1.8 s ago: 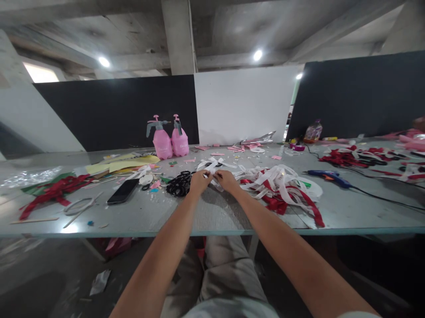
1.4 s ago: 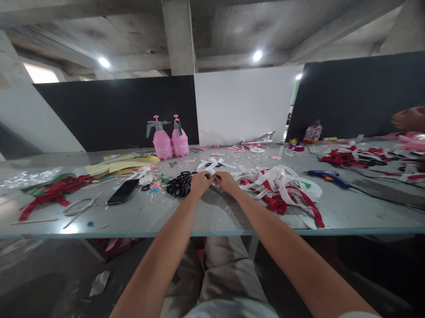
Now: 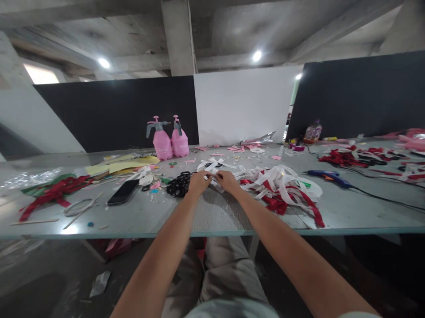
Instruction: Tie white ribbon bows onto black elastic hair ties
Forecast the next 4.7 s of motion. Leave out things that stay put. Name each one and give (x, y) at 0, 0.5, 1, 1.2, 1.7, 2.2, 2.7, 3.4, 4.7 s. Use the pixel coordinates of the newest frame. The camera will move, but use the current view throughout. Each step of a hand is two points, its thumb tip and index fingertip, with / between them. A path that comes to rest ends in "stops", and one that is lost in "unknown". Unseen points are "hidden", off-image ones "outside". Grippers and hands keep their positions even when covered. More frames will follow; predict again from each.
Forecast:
left hand: (212, 177)/(212, 176) (212, 178)/(212, 178) (206, 174)/(206, 174) (201, 168)/(204, 173) (213, 173)/(211, 174) (213, 174)/(211, 176) (212, 173)/(212, 174) (211, 177)/(210, 178) (211, 172)/(211, 175)

